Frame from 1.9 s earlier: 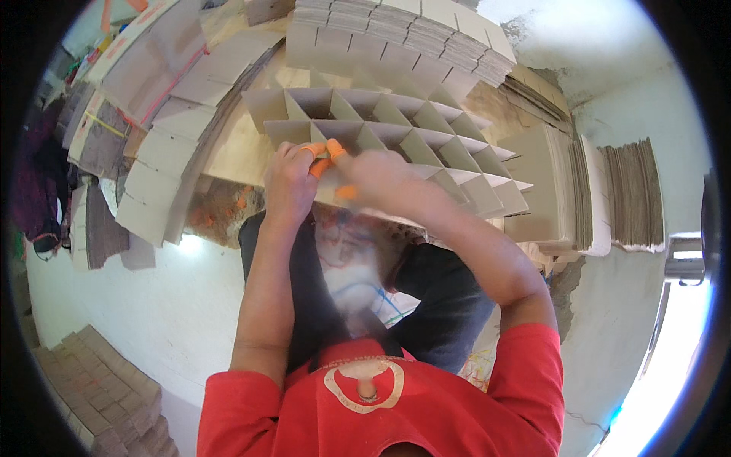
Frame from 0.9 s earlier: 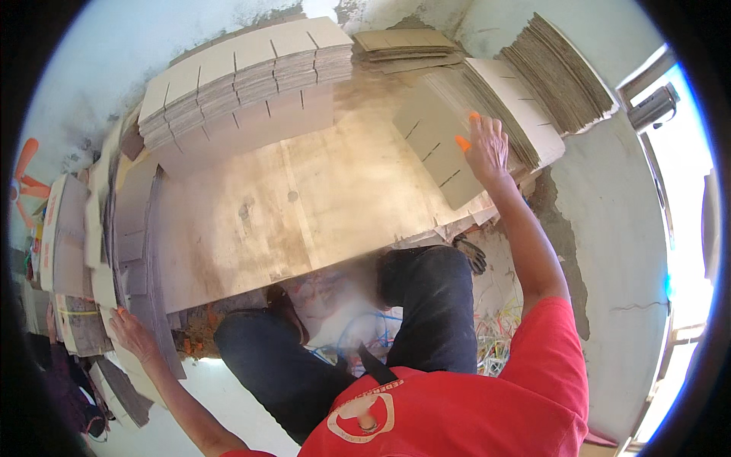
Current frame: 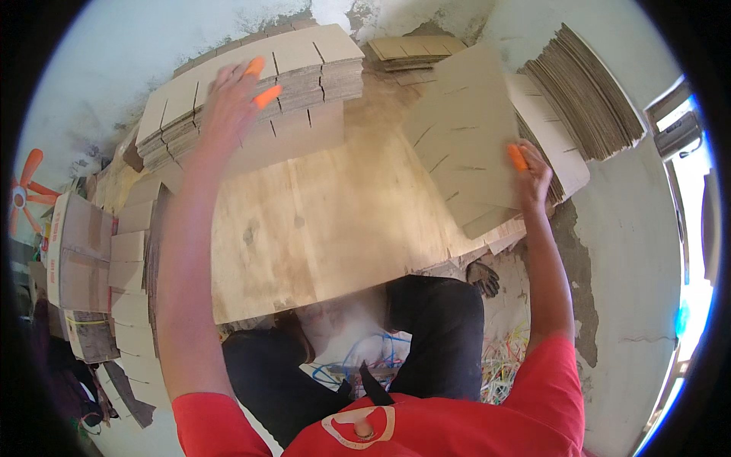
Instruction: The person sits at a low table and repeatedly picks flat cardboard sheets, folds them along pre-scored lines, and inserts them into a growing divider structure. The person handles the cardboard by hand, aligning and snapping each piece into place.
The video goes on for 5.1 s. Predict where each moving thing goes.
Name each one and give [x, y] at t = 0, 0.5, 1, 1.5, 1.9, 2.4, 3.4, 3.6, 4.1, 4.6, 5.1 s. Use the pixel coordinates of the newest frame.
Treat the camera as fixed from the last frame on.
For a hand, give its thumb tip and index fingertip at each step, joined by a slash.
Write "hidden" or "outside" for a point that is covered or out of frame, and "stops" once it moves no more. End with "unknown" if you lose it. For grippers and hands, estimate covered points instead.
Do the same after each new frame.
short three-slot cardboard sheet: [474, 131] [506, 88] [447, 83] [443, 82] [432, 79] [413, 85] [397, 83] [389, 90] [378, 100] [384, 99] [403, 162]
long slotted cardboard strip: [242, 71] [249, 70] [245, 77] [244, 114] [289, 168] [338, 188] stops
long slotted cardboard strip: hidden hidden hidden hidden [250, 70] [249, 72] [263, 118] [274, 157] [326, 226] stops
long slotted cardboard strip: hidden hidden hidden hidden hidden hidden [266, 66] [266, 66] [248, 79] [259, 124] [267, 190]
left hand: [271, 91]/[256, 68] [296, 76]/[288, 75] [292, 82]/[304, 66] [304, 114]/[312, 100] [345, 194]/[355, 177] [293, 78]/[287, 71] [319, 126]/[328, 113] [338, 164]/[351, 139] [287, 84]/[298, 66] [318, 123]/[334, 101] [327, 177]/[328, 155]
right hand: [520, 156]/[519, 146] [514, 153]/[515, 146] [435, 128]/[438, 143] [420, 134]/[421, 136] [409, 142]/[410, 137] [396, 148]/[404, 155] [396, 149]/[393, 143] [396, 137]/[409, 140] [384, 149]/[401, 160] [389, 143]/[413, 107] [377, 167]/[370, 128]

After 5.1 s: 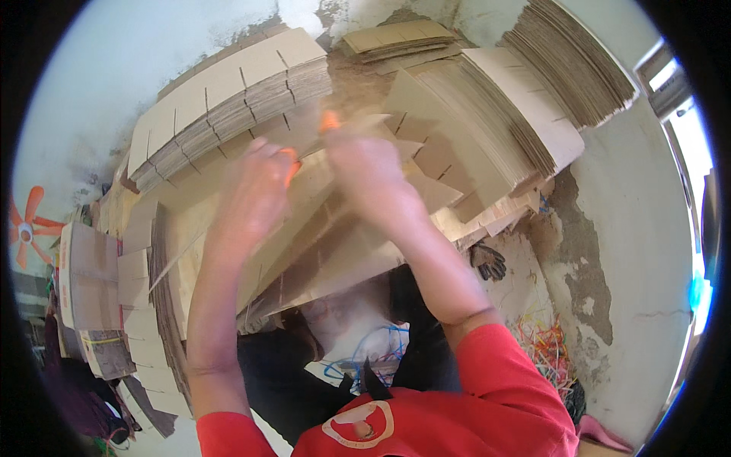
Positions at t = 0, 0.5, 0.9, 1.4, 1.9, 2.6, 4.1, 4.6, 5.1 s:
short three-slot cardboard sheet: [371, 154] [360, 199] stops
long slotted cardboard strip: [337, 251] [302, 244] [307, 245] [310, 269] [307, 270] [296, 270] [318, 269] [329, 261] [321, 263]
long slotted cardboard strip: [240, 200] [251, 211] [251, 211] [251, 211] [251, 211] [251, 207] [253, 197] stops
short three-slot cardboard sheet: [440, 137] [440, 137] [441, 126] [300, 207] [296, 204] [304, 210] [325, 212] stops
left hand: [296, 179]/[294, 159] [298, 261]/[282, 238] [293, 246]/[286, 230] [324, 254]/[314, 241] [323, 246]/[316, 239] [259, 193]/[258, 188] [327, 248]/[316, 251] [326, 256]/[313, 247] [324, 260]/[312, 248]
right hand: [348, 162]/[336, 125] [429, 132]/[438, 108] [487, 122]/[499, 109] [415, 148]/[403, 96] [393, 164]/[371, 120] [379, 202]/[357, 181] [394, 223]/[379, 209] [464, 176]/[469, 153] [475, 162]/[478, 137]

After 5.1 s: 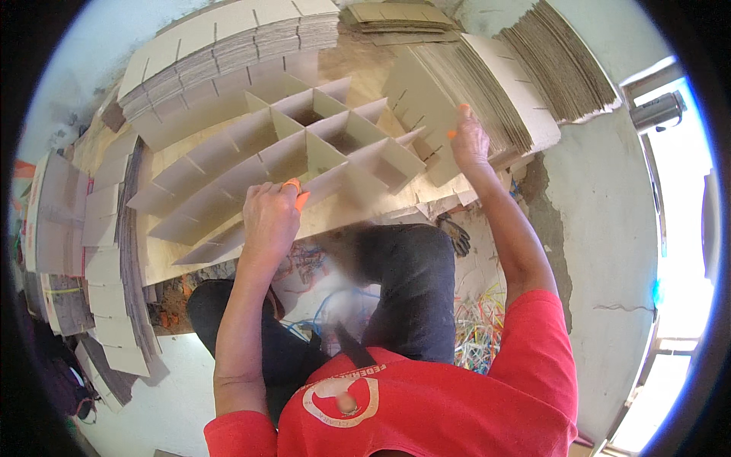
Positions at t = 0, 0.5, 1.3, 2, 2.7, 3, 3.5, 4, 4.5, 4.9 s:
long slotted cardboard strip: [306, 197] [292, 207] [279, 216] [274, 216] [285, 214] [281, 217] [277, 220] [270, 222] stops
short three-slot cardboard sheet: [425, 114] [431, 73] [282, 128] [268, 141] [254, 166] [269, 175] stops
small bunch of slotted cardboard sheets: [440, 114] [411, 102] [288, 240] stops
short three-slot cardboard sheet: hidden hidden hidden hidden [367, 116] [378, 126] [380, 132] [319, 118] [249, 146] [240, 141]
short three-slot cardboard sheet: hidden hidden hidden hidden hidden hidden [378, 137] [327, 119] [270, 139] [263, 135]
left hand: [308, 196]/[297, 183] [274, 206]/[256, 192] [283, 205]/[278, 197] [282, 201]/[277, 198] [282, 202]/[277, 195] [280, 207]/[264, 190] [246, 220]/[231, 209] [238, 235]/[225, 227] [245, 223]/[238, 222] [246, 223]/[238, 221]
right hand: [459, 132]/[465, 110] [482, 79]/[490, 72] [345, 102]/[324, 49] [320, 117]/[300, 87] [319, 165]/[299, 162] [411, 117]/[429, 95] [420, 113]/[423, 114] [368, 64]/[365, 13] [251, 107]/[224, 62] [241, 101]/[218, 65]

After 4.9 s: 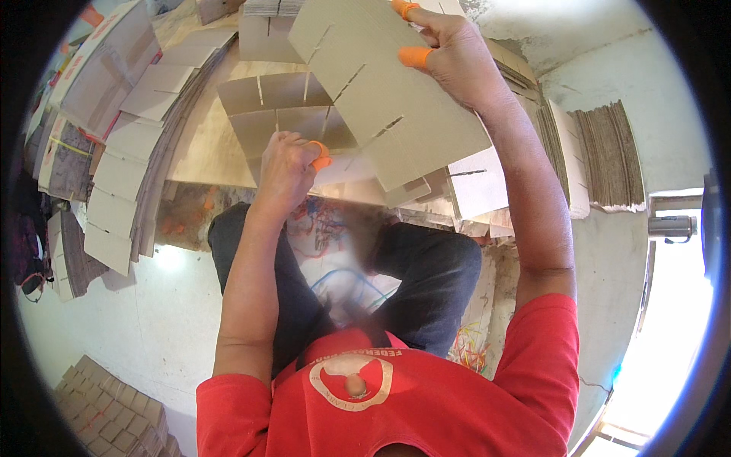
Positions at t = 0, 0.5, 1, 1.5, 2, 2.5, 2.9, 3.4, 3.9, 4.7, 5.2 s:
long slotted cardboard strip: [304, 89] [304, 89] [304, 89] [304, 89] [304, 89] [299, 92] [295, 101] [288, 101] [294, 104] [287, 89] [287, 89]
short three-slot cardboard sheet: [383, 86] [372, 83] [378, 95] [380, 97] [363, 99] [360, 106] [372, 103] [365, 108] [335, 125] [333, 109] [340, 113]
short three-slot cardboard sheet: [380, 94] [371, 107] [375, 104] [374, 113] [355, 117] [345, 116] [337, 107] [337, 107] hidden hidden hidden
left hand: [329, 160]/[320, 156] [329, 163]/[322, 155] [330, 163]/[325, 155] [326, 161]/[322, 160] [332, 159]/[326, 154] [280, 109]/[277, 106] [292, 123]/[294, 104] [294, 122]/[292, 113] [306, 123]/[298, 117] [310, 163]/[304, 155] [309, 161]/[306, 154]
right hand: [403, 56]/[398, 17] [394, 62]/[387, 21] [396, 63]/[393, 24] [396, 69]/[397, 24] [371, 75]/[368, 34] [390, 167]/[422, 115] [387, 158]/[392, 147] [394, 161]/[395, 156] [376, 178]/[376, 173] [379, 139]/[366, 109] [387, 163]/[371, 117]

